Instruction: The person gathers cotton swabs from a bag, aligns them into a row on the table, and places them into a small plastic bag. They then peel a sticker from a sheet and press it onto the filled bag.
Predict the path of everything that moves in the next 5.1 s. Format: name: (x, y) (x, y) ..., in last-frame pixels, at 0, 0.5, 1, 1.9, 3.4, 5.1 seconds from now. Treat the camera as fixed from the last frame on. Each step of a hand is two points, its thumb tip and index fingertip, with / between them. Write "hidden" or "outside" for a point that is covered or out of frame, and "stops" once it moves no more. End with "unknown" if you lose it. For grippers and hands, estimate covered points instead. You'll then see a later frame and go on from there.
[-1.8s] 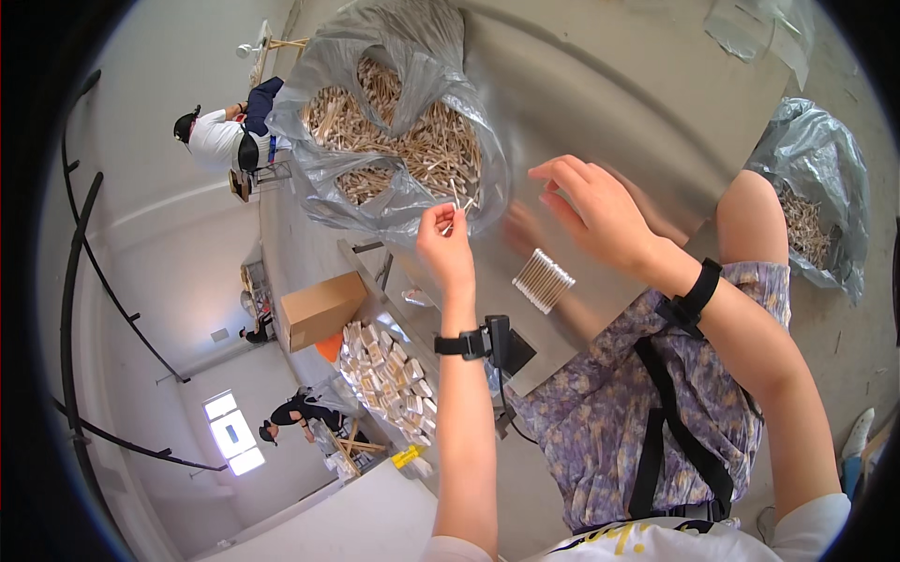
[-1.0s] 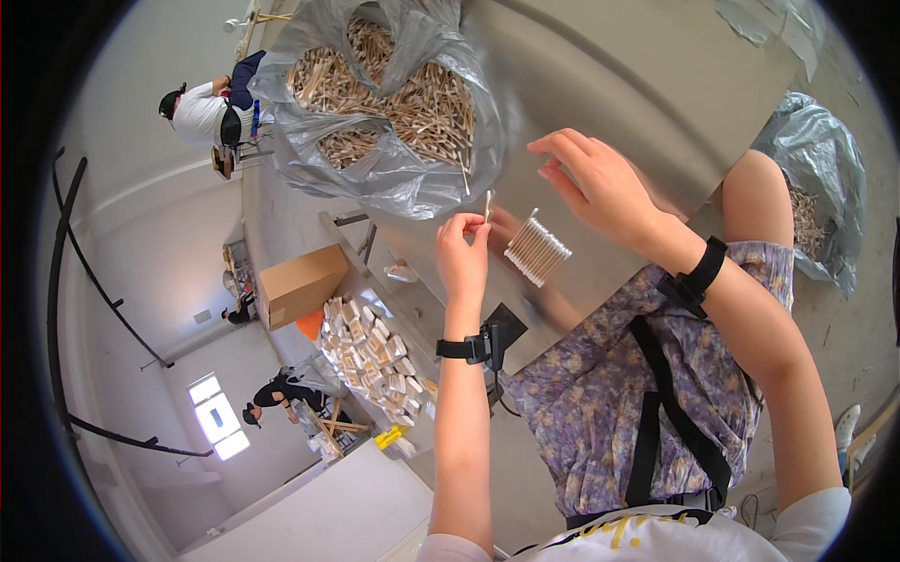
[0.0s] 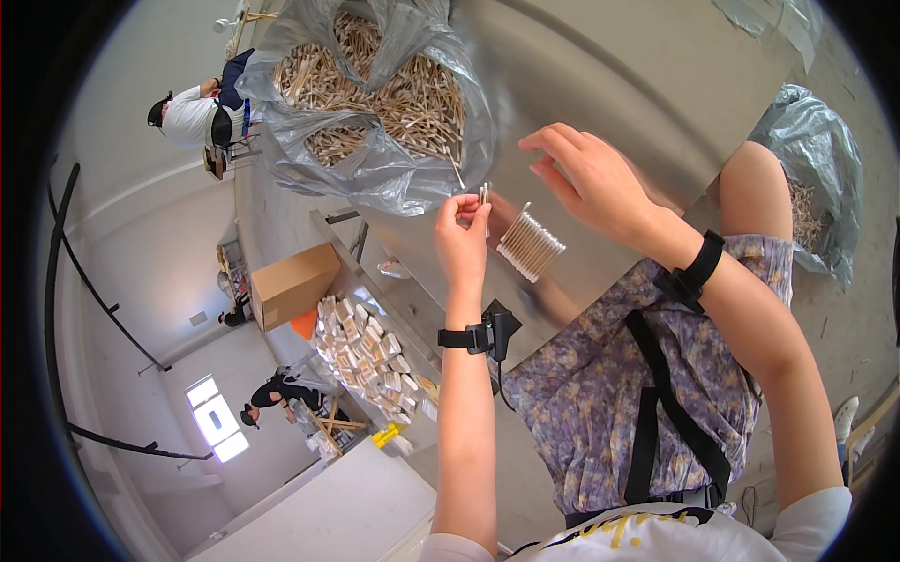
small bunch of cotton swabs: (484, 200) (487, 205) (505, 212) hidden hidden hidden
left hand: (483, 204)/(476, 200) (480, 216)/(478, 206) (497, 219)/(499, 211) (456, 253)/(454, 226) (561, 230)/(507, 218) (574, 235)/(521, 219)
right hand: (538, 169)/(533, 150) (537, 169)/(532, 149) (540, 179)/(533, 165) (526, 185)/(517, 169) unknown

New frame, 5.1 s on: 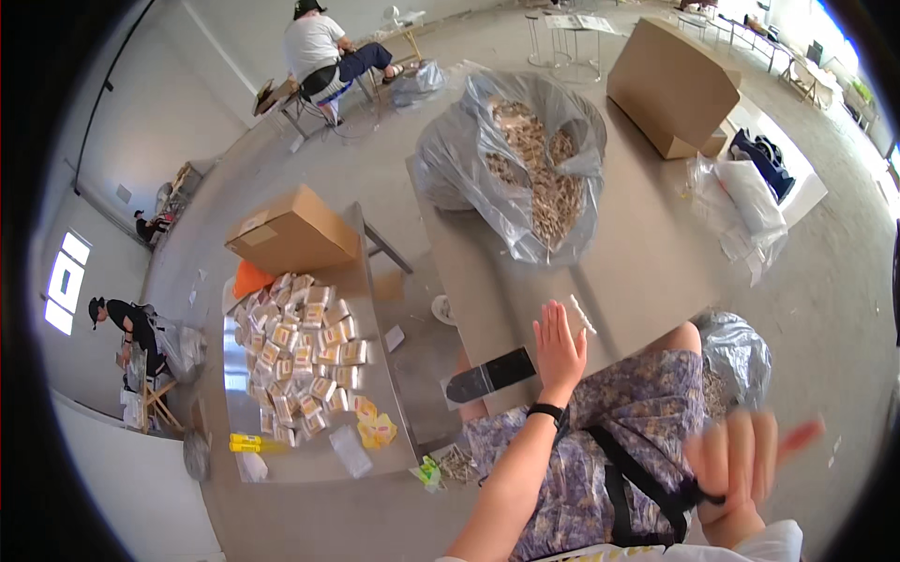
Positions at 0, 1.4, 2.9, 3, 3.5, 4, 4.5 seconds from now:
left hand: (582, 335)/(558, 305) (514, 313)/(493, 295) (544, 324)/(518, 304) (566, 327)/(531, 299) unknown
right hand: (808, 429)/(745, 498) (592, 297)/(596, 279) (604, 295)/(594, 277) (612, 293)/(609, 275) (599, 300)/(604, 282) (590, 300)/(595, 283) (590, 300)/(590, 278)

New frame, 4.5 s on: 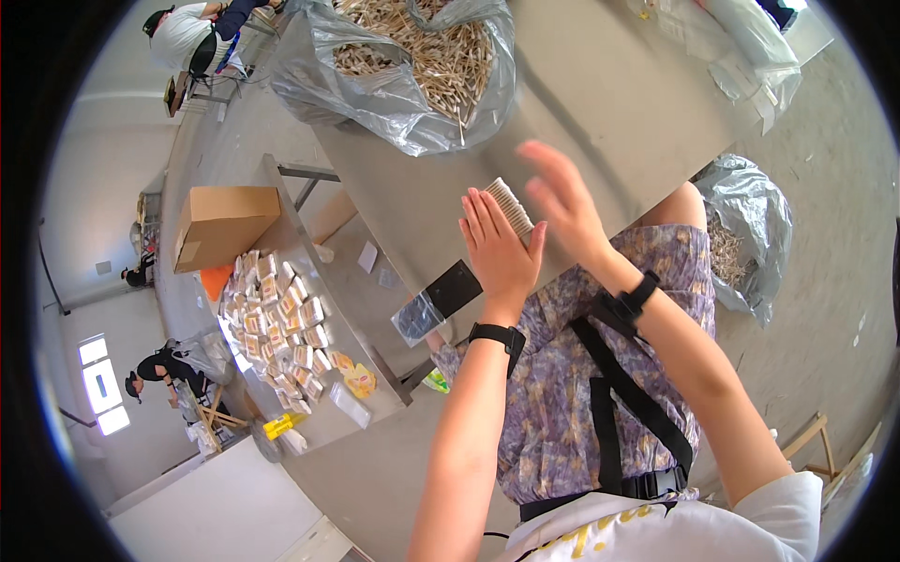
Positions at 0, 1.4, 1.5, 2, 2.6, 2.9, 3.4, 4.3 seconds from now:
left hand: (541, 222)/(482, 191) (552, 224)/(484, 189) (552, 226)/(486, 190) (553, 228)/(487, 191) (560, 222)/(488, 188) (550, 225)/(480, 193) stops
right hand: (531, 188)/(526, 156) (548, 207)/(544, 210) (545, 209)/(542, 210) (540, 212)/(540, 211) (767, 240)/(765, 231) (585, 221)/(579, 214) (554, 202)/(544, 213) (549, 205)/(544, 213)

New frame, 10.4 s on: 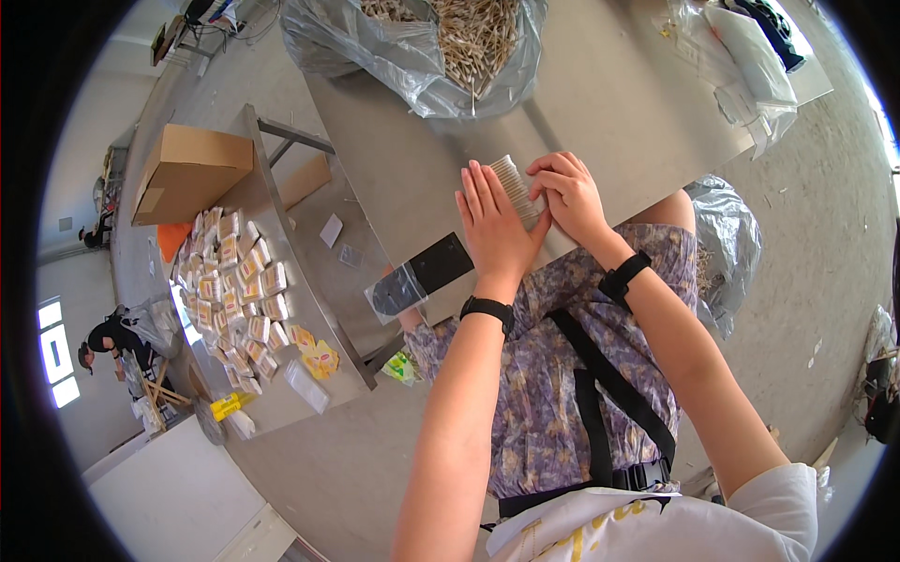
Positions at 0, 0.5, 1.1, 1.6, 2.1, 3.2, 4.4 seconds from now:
row of cotton swabs: (509, 191) hidden hidden hidden hidden (521, 209) (478, 242)
right hand: (546, 189)/(539, 195) (548, 184)/(536, 189) (544, 183)/(533, 185) (541, 181)/(530, 179) (538, 179)/(526, 174) (526, 147)/(523, 142) (468, 217)/(449, 188)

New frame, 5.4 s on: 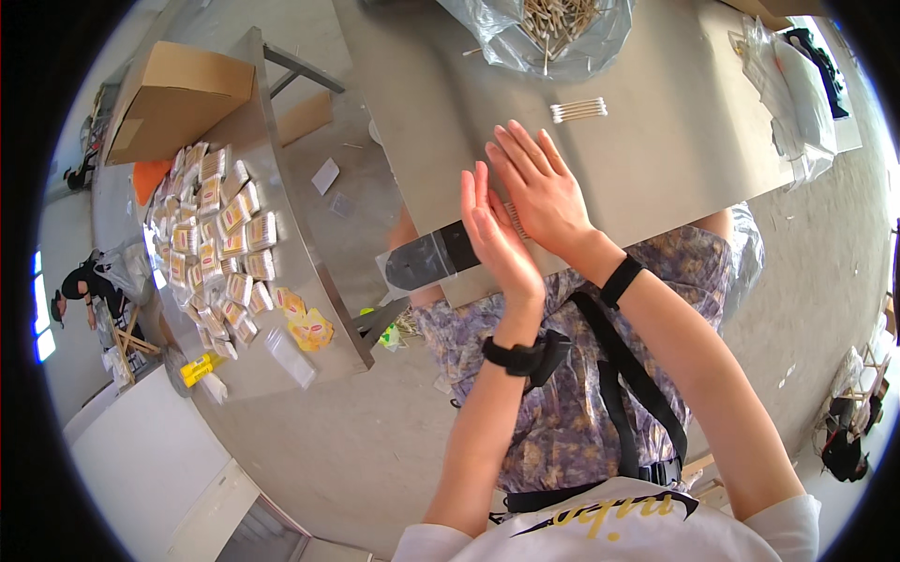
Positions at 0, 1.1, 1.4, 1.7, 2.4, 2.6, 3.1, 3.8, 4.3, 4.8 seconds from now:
row of cotton swabs: (512, 218) (478, 237) (454, 250) (438, 255) (445, 250) stops
yellow label sticker: hidden hidden hidden hidden (303, 287) (295, 286) (289, 291) (430, 280) (483, 233) (455, 244)
left hand: (469, 211)/(460, 172) (457, 268)/(440, 227) (461, 267)/(442, 226) (447, 270)/(414, 227) (296, 284)/(290, 308) (299, 286)/(296, 302) (297, 287)/(296, 305) (409, 272)/(407, 266) (426, 253)/(397, 232) (442, 260)/(426, 248)
right hand: (508, 185)/(494, 145) (472, 199)/(453, 162) (450, 209)/(433, 172) (463, 209)/(434, 174) (534, 187)/(522, 163) (528, 189)/(517, 167) (524, 191)/(514, 170) (479, 267)/(475, 237) (488, 228)/(501, 215) (462, 245)/(477, 234)

